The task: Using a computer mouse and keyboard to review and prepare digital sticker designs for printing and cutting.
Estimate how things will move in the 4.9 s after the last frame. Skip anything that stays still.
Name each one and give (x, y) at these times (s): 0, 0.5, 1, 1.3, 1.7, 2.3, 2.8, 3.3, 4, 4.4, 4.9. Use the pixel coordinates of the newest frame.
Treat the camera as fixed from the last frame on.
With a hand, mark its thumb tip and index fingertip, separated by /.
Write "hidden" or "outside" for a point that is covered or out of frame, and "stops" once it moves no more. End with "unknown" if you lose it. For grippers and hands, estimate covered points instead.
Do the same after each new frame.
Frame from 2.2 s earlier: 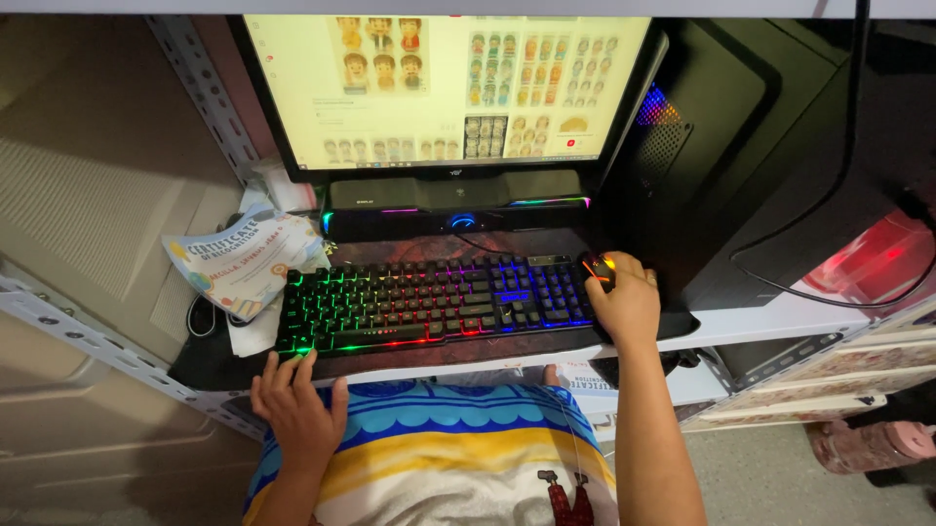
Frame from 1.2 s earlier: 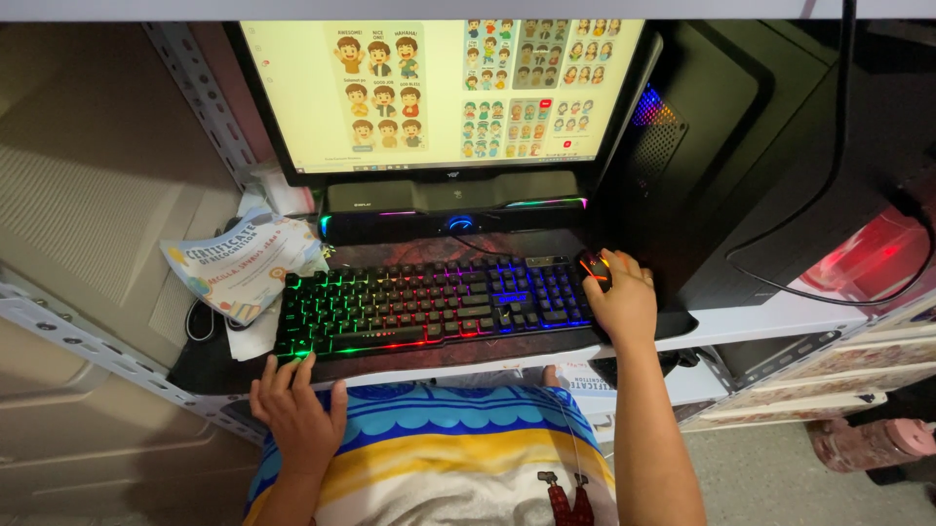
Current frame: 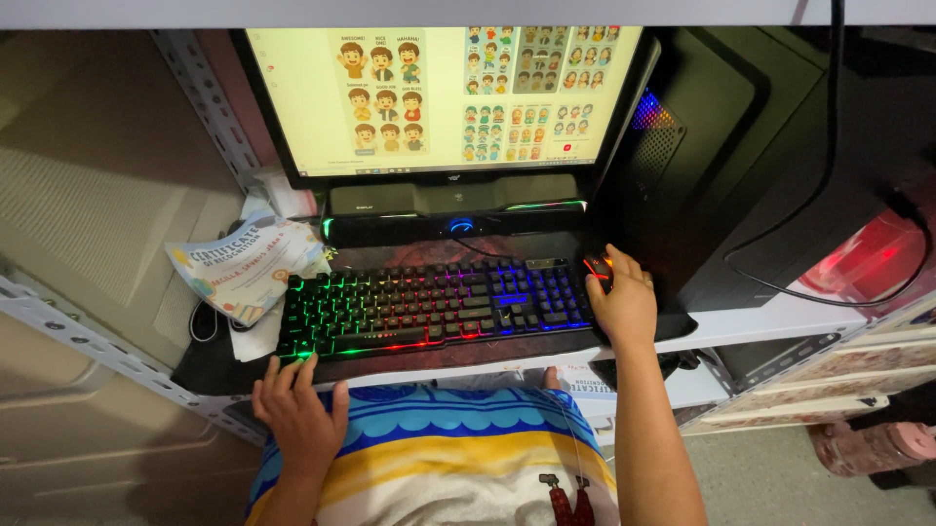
right hand: (592, 277)/(610, 246) (590, 281)/(599, 255) (590, 279)/(600, 254) (588, 279)/(599, 255) (589, 280)/(599, 257) (590, 278)/(599, 255) (620, 293)/(624, 282) (605, 395)/(603, 408) (569, 371)/(561, 370) (585, 375)/(576, 373) (619, 328)/(614, 333)

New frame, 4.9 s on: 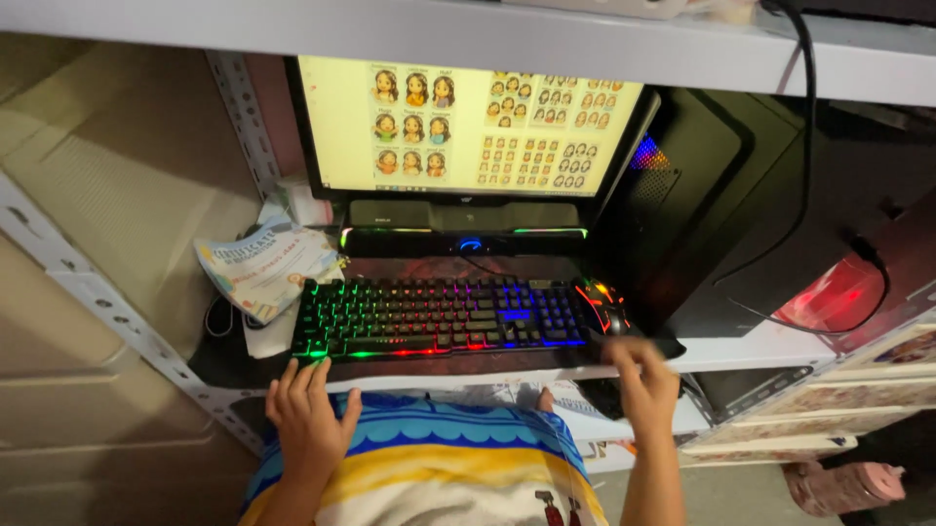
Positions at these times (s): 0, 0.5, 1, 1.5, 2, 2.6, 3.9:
right hand: (616, 350)/(610, 355) (590, 302)/(594, 281) (589, 304)/(599, 282) stops

